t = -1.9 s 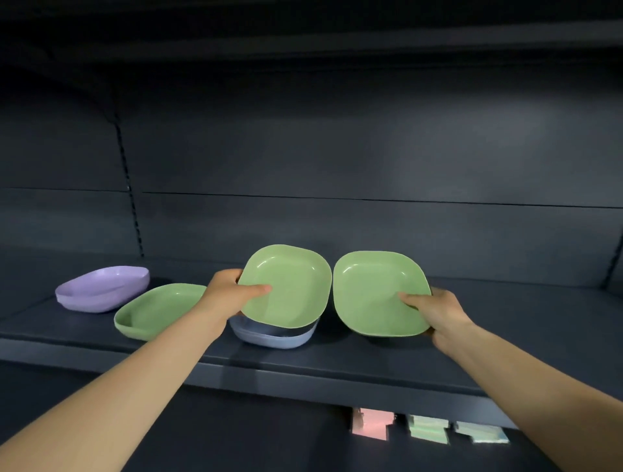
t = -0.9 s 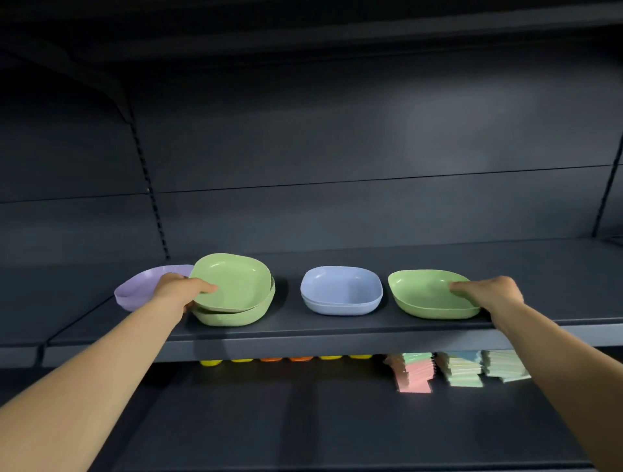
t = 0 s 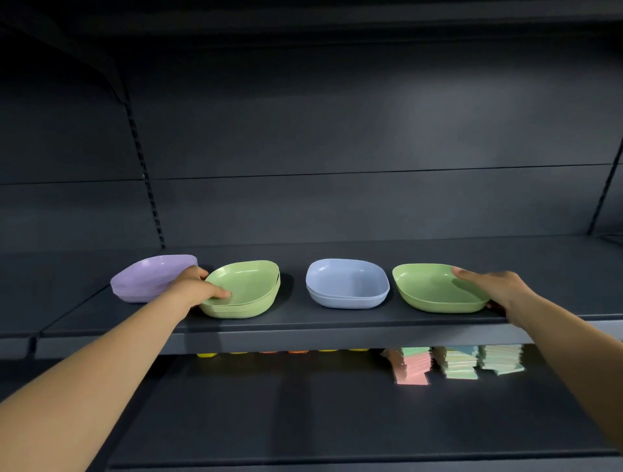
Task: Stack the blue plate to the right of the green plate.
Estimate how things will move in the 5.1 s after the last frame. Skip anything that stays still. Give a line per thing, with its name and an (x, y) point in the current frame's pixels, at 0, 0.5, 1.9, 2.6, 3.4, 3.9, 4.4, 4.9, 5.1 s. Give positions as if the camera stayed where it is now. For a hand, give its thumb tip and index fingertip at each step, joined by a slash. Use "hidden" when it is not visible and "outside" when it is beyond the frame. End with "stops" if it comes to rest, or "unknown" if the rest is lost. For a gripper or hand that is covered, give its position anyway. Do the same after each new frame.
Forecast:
periwinkle blue plate: outside outside outside outside outside outside outside (595, 208) (558, 215)
left hand: (231, 295)/(211, 281) (318, 244)/(307, 222) outside outside outside outside (619, 218)/outside (594, 234)/(578, 230) (557, 240)/(534, 234)
right hand: (451, 270)/(469, 286) (492, 259)/(517, 253) outside outside outside outside outside outside outside

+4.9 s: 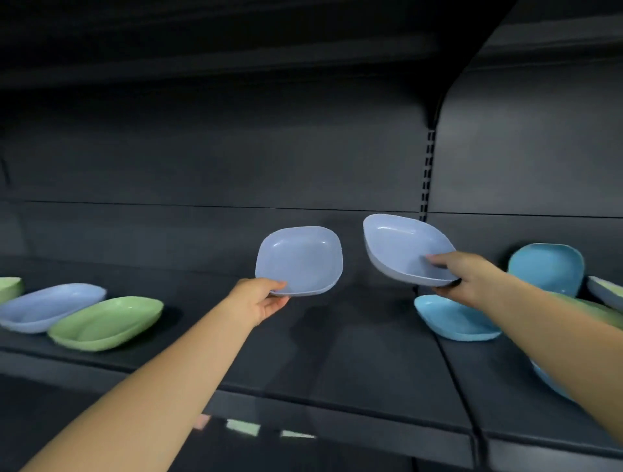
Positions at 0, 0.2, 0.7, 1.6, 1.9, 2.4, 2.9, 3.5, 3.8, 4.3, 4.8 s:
periwinkle blue plate: (300, 260) (222, 263) (48, 276) (55, 296) (60, 303) (26, 302) hidden hidden hidden hidden hidden
periwinkle blue plate: (409, 250) (327, 260) (175, 249) (135, 241) (114, 248) (71, 291) (50, 299) (77, 302) (74, 301) (65, 300) (65, 300)
left hand: (287, 288)/(280, 282) (211, 290)/(201, 281) (24, 300)/(25, 291) (23, 303)/(14, 300) (32, 293)/(28, 292) (31, 280)/(24, 297) (53, 289)/(51, 289) (64, 305)/(82, 290) (67, 299)/(87, 281) (141, 295)/(167, 264) (418, 382)/(417, 326)
right hand: (425, 261)/(427, 256) (342, 269)/(352, 266) (203, 257)/(221, 255) (157, 244)/(171, 244) (140, 254)/(152, 251) (107, 289)/(114, 286) (83, 308)/(90, 306) (82, 311)/(129, 283) (82, 296)/(125, 277) (160, 319)/(213, 274) outside/(606, 411)

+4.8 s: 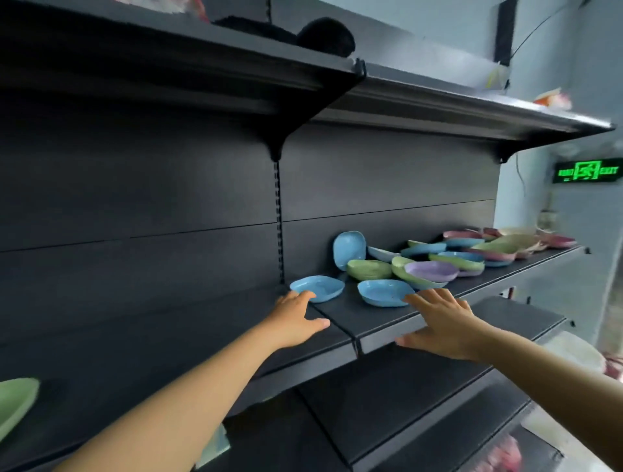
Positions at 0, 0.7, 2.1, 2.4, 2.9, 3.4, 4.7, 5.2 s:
sky blue plate: (317, 288) (318, 288) (203, 337) (110, 389) (115, 377) (69, 366) hidden hidden
sky blue plate: (386, 292) (380, 284) (282, 301) (211, 320) (175, 341) (113, 369) (116, 390) (116, 390)
left hand: (329, 317)/(314, 290) (320, 283)/(287, 278) (179, 344)/(173, 340) (70, 392)/(67, 390) (75, 360)/(76, 367) (78, 350)/(78, 348) (130, 359)/(104, 341) (270, 262)/(256, 242)
right hand: (391, 336)/(399, 290) (381, 290)/(399, 295) (284, 307)/(293, 298) (209, 326)/(226, 319) (181, 347)/(199, 333) (127, 375)/(148, 351) (161, 349)/(195, 335) (346, 266)/(346, 241)

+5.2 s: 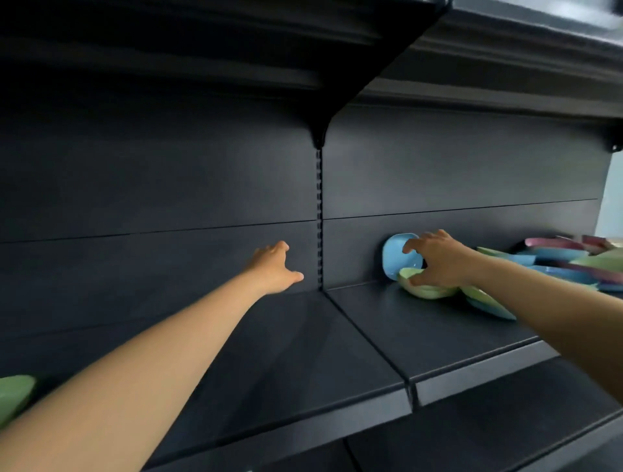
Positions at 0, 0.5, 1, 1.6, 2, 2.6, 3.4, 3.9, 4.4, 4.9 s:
sky blue plate: (400, 255) (400, 255) (407, 254) (400, 258) (400, 253) (369, 243) (147, 358) (128, 391) (109, 427) hidden
sky blue plate: (516, 259) (516, 259) (504, 262) (501, 269) (506, 263) (468, 238) (278, 322) (229, 341) (170, 375) (156, 388)
left hand: (303, 270)/(287, 244) (399, 251)/(385, 232) (399, 247)/(393, 244) (391, 251)/(389, 255) (389, 246)/(388, 249) (356, 235)/(354, 233) (129, 355)/(133, 339) (123, 364)/(123, 357) (116, 352)/(122, 353) (122, 385)/(129, 356)
right hand: (400, 282)/(400, 248) (478, 249)/(469, 235) (490, 258)/(481, 250) (480, 271)/(478, 268) (478, 255)/(485, 251) (460, 220)/(460, 225) (298, 306)/(295, 308) (251, 326)/(247, 328) (188, 358)/(197, 355) (169, 383)/(186, 369)

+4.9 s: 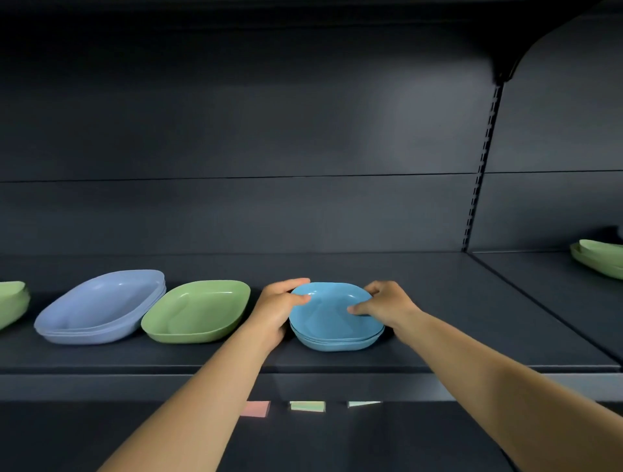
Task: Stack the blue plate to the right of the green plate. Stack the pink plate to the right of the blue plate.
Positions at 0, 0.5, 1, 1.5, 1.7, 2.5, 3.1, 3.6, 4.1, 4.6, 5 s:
small green square plate: (601, 253) (601, 253) (601, 253) (601, 253) (601, 253) (601, 258) (557, 217) (430, 231) (224, 274) (201, 304) (205, 308)
lilac purple plate: outside outside outside outside outside outside outside (524, 228) (351, 237) (294, 226) (278, 223)
left hand: (311, 303)/(313, 281) (318, 303)/(317, 284) (497, 252)/(480, 223) (614, 242)/(578, 228) (612, 244)/(575, 233) (581, 259)/(579, 254) (549, 229)/(541, 226) (419, 246)/(415, 246) (202, 291)/(184, 291) (172, 313)/(146, 319) (183, 321)/(142, 327)
right hand: (347, 310)/(356, 301) (365, 289)/(378, 292) outside outside outside outside outside (562, 223)/(545, 217) (390, 238)/(380, 232) (317, 222)/(312, 217) (299, 219)/(294, 214)

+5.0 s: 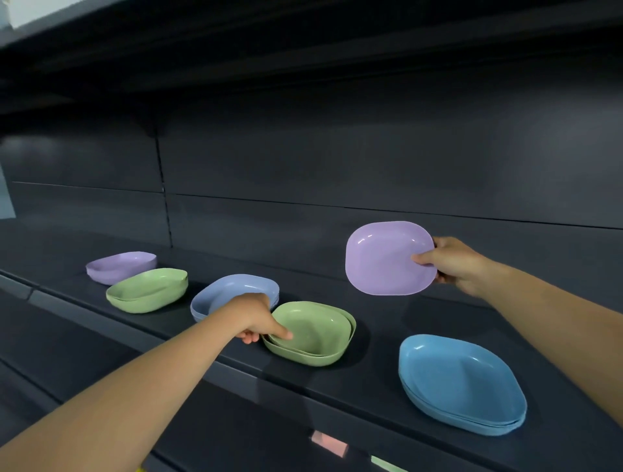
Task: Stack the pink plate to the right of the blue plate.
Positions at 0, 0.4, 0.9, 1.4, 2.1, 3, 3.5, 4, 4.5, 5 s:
small green square plate: (311, 328) (308, 329) (310, 328) (310, 328) (310, 328) (310, 328) (313, 327) (323, 331) (326, 326) (337, 324)
lilac purple plate: (390, 258) (376, 256) (307, 257) (188, 252) (136, 251) (130, 266) stops
left hand: (290, 335)/(259, 332) (296, 315)/(260, 317) (253, 268)/(240, 280) (149, 263)/(148, 266) (106, 253)/(88, 251) (253, 259)/(252, 256) (306, 316)/(302, 304) (310, 316)/(310, 309) (313, 293)/(315, 295) (316, 303)/(320, 297)
right hand: (416, 259)/(410, 253) (400, 257)/(394, 250) (322, 254)/(320, 246) (196, 254)/(199, 246) (140, 253)/(141, 246) (289, 281)/(311, 268) (338, 332)/(355, 329) (348, 325)/(362, 327) (350, 314)/(362, 309) (361, 291)/(363, 298)

